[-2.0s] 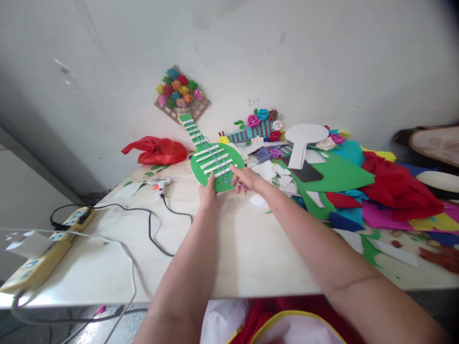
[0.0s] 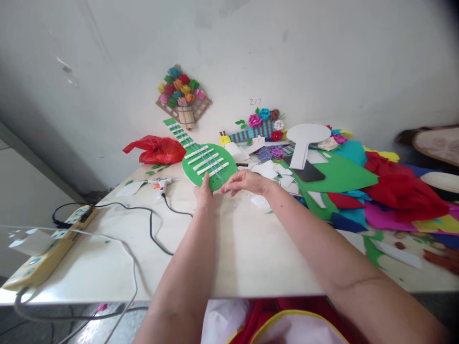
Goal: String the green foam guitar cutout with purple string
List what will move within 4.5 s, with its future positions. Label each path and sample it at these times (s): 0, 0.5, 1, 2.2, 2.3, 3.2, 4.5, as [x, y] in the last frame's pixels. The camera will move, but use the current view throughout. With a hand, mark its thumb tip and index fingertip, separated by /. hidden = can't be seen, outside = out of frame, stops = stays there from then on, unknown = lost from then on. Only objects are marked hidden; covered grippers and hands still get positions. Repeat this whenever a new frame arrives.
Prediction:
green foam guitar cutout: [204, 161] [209, 160] [223, 159] [234, 162] [235, 163] [238, 163] [214, 159]
purple string: [222, 189] [223, 184] [226, 195] [227, 194] [227, 194] [231, 194] [230, 189]
left hand: [208, 174]/[205, 174] [210, 174]/[207, 172] [220, 175]/[218, 175] [226, 179]/[226, 178] [227, 180]/[227, 178] [229, 181]/[229, 180] [211, 174]/[209, 169]
right hand: [228, 188]/[225, 190] [233, 174]/[233, 177] [235, 192]/[228, 193] [226, 197]/[226, 200] unknown

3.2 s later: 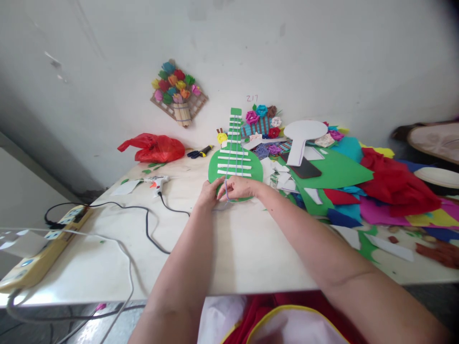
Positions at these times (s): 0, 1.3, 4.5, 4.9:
green foam guitar cutout: [235, 161] [210, 157] [222, 150] [213, 152]
purple string: [227, 192] [226, 187] hidden [240, 179]
left hand: [225, 179]/[225, 178] [207, 171]/[205, 167] [212, 172]/[214, 166] [206, 171]/[208, 165]
right hand: [222, 200]/[220, 200] [223, 184]/[231, 190] unknown

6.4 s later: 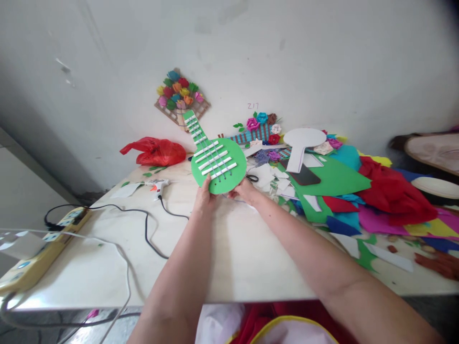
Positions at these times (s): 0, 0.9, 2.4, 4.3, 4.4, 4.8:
green foam guitar cutout: [214, 159] [209, 157] [203, 160] [210, 161] stops
purple string: [233, 196] [236, 190] [228, 190] hidden [225, 181] [226, 184]
left hand: [211, 175]/[210, 170] [207, 176]/[207, 171] [198, 176]/[195, 169] [202, 178]/[201, 169] stops
right hand: [230, 191]/[227, 191] [237, 171]/[241, 177] [239, 202]/[241, 202] unknown

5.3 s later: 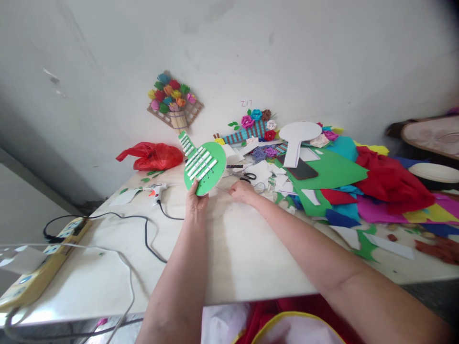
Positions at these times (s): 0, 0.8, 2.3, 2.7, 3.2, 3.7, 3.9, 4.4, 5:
green foam guitar cutout: [202, 164] [207, 165] [223, 174] [224, 176] [218, 170] [197, 164] [201, 163] [211, 164] [213, 162]
purple string: [227, 182] [225, 178] [242, 190] [250, 185] [256, 167] [235, 192] [233, 194] stops
left hand: [197, 179]/[194, 172] [199, 181]/[200, 176] [205, 183]/[211, 177] [207, 185]/[213, 179] [202, 179]/[206, 175] [191, 176]/[194, 171] [193, 176]/[197, 172] [200, 176]/[203, 172] [189, 179]/[213, 173]
right hand: [228, 191]/[231, 195] [234, 181]/[231, 174] [243, 156]/[241, 158] [255, 150]/[251, 151] [280, 135]/[266, 147] [262, 161]/[257, 159] [258, 165]/[253, 159] [233, 169]/[234, 171] [235, 172]/[234, 169]

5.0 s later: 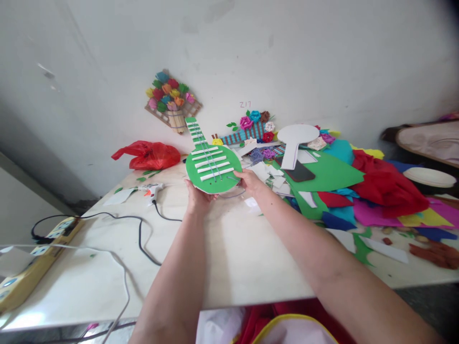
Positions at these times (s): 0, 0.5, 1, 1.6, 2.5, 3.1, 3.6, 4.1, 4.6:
green foam guitar cutout: [211, 162] [209, 163] [209, 163] [213, 160] [240, 129] [216, 154] [215, 157] [209, 164] [218, 163]
purple string: [228, 196] [228, 197] [226, 196] [226, 200] [203, 188] [221, 192] [222, 194] [223, 196] [223, 174]
left hand: [185, 179]/[210, 174] [196, 177]/[201, 188] [213, 187]/[204, 191] [219, 189]/[210, 195] [191, 180]/[191, 190] [211, 183]/[209, 181] [201, 181]/[209, 185] [208, 179]/[212, 178] [221, 188]/[222, 184]
right hand: [233, 173]/[232, 170] [232, 174]/[232, 171] [232, 173]/[232, 170] [236, 170]/[237, 166] [256, 150]/[258, 151] [235, 164]/[238, 164] [234, 167]/[237, 167] [236, 170]/[235, 167] [224, 170]/[226, 173]

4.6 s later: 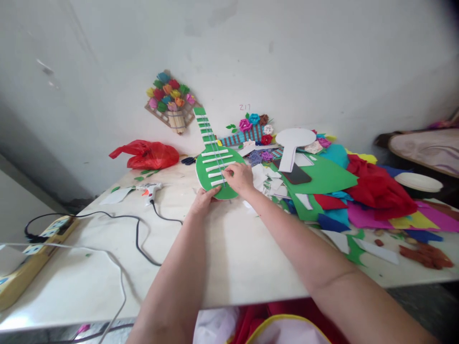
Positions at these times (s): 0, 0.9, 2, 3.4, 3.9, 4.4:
green foam guitar cutout: [217, 164] [222, 166] [211, 165] [194, 161] [181, 162] [166, 165]
purple string: [222, 175] [227, 175] [214, 195] [225, 179] [217, 182] [219, 180]
left hand: [220, 188]/[221, 185] [223, 189]/[223, 183] [213, 185]/[210, 183] [196, 180]/[192, 172] [185, 178]/[180, 171] [181, 178]/[177, 175]
right hand: [223, 171]/[225, 174] [224, 170]/[225, 171] [216, 199]/[216, 202] [240, 180]/[241, 178] [235, 182]/[235, 184] [247, 168]/[248, 168]

